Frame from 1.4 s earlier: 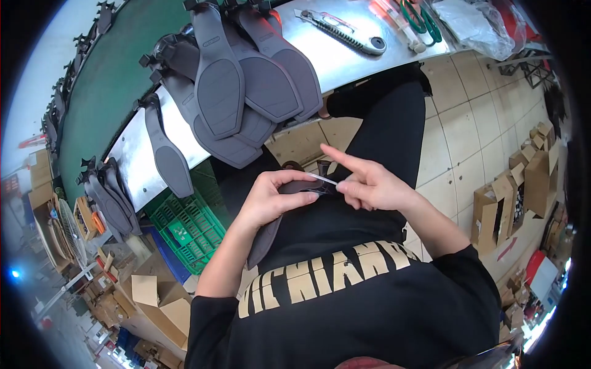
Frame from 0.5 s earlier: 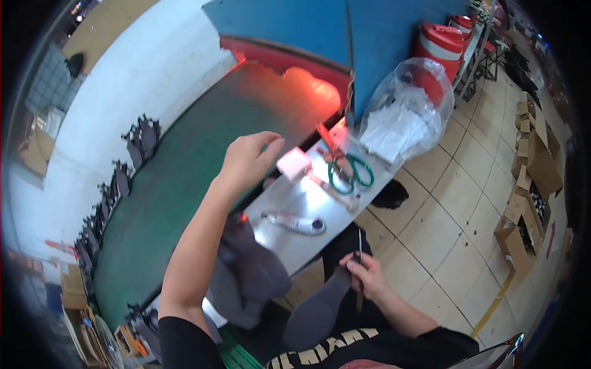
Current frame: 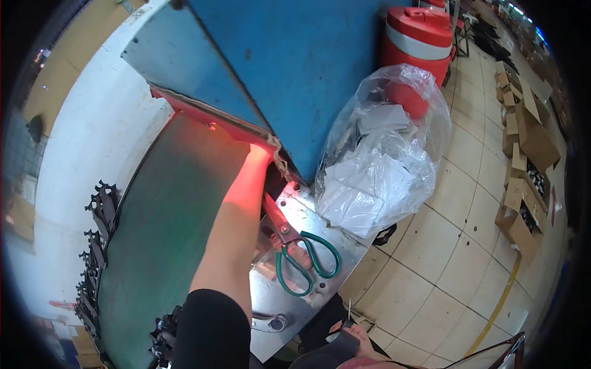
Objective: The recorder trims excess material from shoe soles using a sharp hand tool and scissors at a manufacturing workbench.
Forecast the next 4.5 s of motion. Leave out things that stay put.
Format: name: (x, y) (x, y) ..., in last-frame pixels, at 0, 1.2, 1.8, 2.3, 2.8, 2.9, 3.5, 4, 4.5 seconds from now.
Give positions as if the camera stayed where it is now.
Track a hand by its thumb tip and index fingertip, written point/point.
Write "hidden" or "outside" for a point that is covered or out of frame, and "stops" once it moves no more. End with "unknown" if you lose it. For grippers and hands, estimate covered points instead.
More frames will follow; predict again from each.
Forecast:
dark gray heeled shoe sole: (331, 352) outside outside outside outside outside outside outside outside
wooden-handled scraping tool: (348, 318) (346, 342) outside outside outside outside outside outside outside
left hand: (290, 152)/(285, 147) (239, 362)/(235, 331) outside outside outside outside outside outside outside
right hand: (346, 325)/(336, 328) (331, 341)/(325, 333) outside outside outside outside outside outside outside

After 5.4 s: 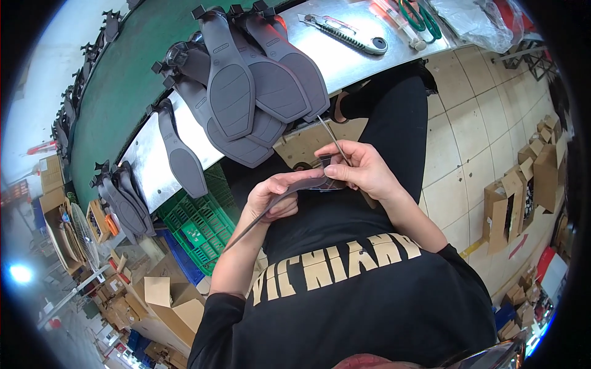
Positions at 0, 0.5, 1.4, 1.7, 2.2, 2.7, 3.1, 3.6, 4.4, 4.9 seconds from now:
dark gray heeled shoe sole: (284, 194) (239, 229) (110, 208) (114, 210) stops
wooden-handled scraping tool: (347, 161) (354, 151) (367, 129) (342, 130) (386, 122) (375, 129) (367, 134) (358, 140) (316, 180) (320, 188)
dark gray heeled shoe sole: (228, 76) (228, 76) (228, 76) (228, 76) (262, 79) (318, 168) (319, 161) (288, 196) (288, 214) (303, 199)
left hand: (281, 186)/(319, 175) (230, 229)/(266, 175) (100, 190)/(87, 191) (183, 53)/(153, 34) (220, 29)/(217, 2) (312, 121)/(340, 117) (329, 175)/(330, 129) (295, 213)/(298, 146) (298, 221)/(304, 190) (316, 215)/(299, 172)
right hand: (326, 169)/(318, 156) (340, 150)/(325, 138) (354, 123)/(340, 116) (340, 139)/(323, 130) (355, 150)/(361, 90) (325, 204)/(327, 190) (321, 192)/(323, 180) (360, 147)/(344, 123) (317, 182)/(297, 160) (326, 189)/(303, 153)

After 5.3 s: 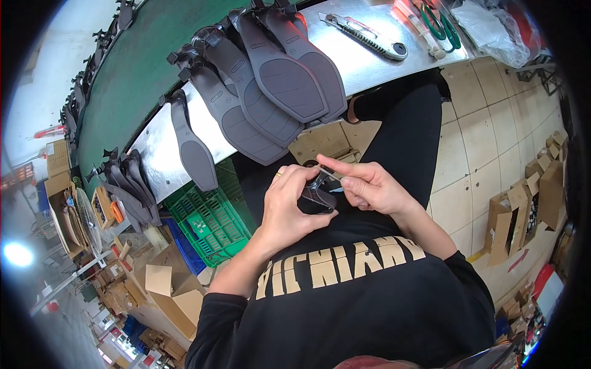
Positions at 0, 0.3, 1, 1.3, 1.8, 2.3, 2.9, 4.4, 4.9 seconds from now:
wooden-handled scraping tool: (340, 182) (352, 168) (328, 192) (343, 169) (342, 175) (329, 35) (358, 51) stops
dark gray heeled shoe sole: (314, 196) (312, 195) (282, 199) (284, 197) (299, 207) (282, 194) (304, 191) (303, 212) (305, 213)
silver and black utility knife: (366, 36) (366, 36) (366, 36) (366, 36) (366, 36) (366, 36) (357, 26) (330, 200) (332, 200)
left hand: (330, 213)/(317, 172) (325, 211)/(326, 160) (283, 177)/(323, 161) (290, 180)/(333, 171) (309, 221)/(338, 180) (300, 198)/(296, 174) (315, 208)/(316, 173) (317, 220)/(307, 210) (318, 220)/(307, 211)
right hand: (343, 182)/(322, 158) (354, 170)/(329, 150) (337, 191)/(317, 141) (349, 174)/(332, 130) (350, 170)/(325, 153) (314, 11)/(314, 7) (358, 27)/(366, 18) (322, 211)/(305, 187) (328, 213)/(306, 188)

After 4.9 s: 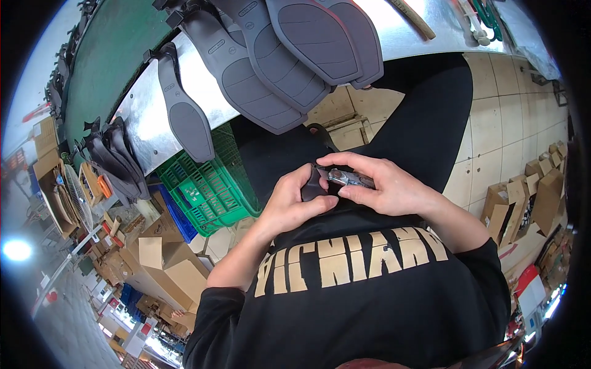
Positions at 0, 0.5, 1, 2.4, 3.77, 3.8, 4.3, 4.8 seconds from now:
dark gray heeled shoe sole: (313, 187) (311, 190) (308, 191) (306, 193) (303, 191) (300, 192) (164, 243) (92, 181)
silver and black utility knife: (351, 179) (352, 178) (351, 178) (350, 179) outside outside (427, 5) (427, 5)
left hand: (334, 201)/(321, 188) (332, 204)/(319, 191) (323, 205)/(319, 192) (311, 204)/(318, 192) (310, 192)/(315, 180) (309, 193)/(315, 180) (130, 204)/(127, 187) (90, 136)/(80, 120)
right hand: (346, 194)/(323, 163) (348, 194)/(323, 166) (344, 191)/(320, 166) (344, 186)/(316, 166) outside outside (477, 6)/(474, 13) (463, 22)/(462, 25)

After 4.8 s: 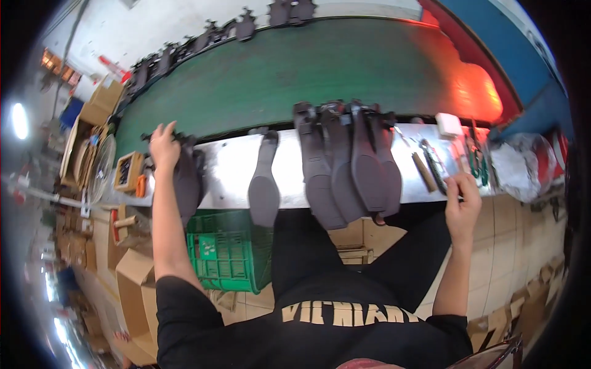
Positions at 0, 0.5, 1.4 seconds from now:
dark gray heeled shoe sole: (388, 166) (385, 158) (410, 184)
left hand: (171, 142)/(173, 124) (323, 187)/(329, 170) (363, 197)/(362, 180)
right hand: (452, 180)/(451, 182) (381, 171)/(398, 158) (420, 174)/(413, 157)

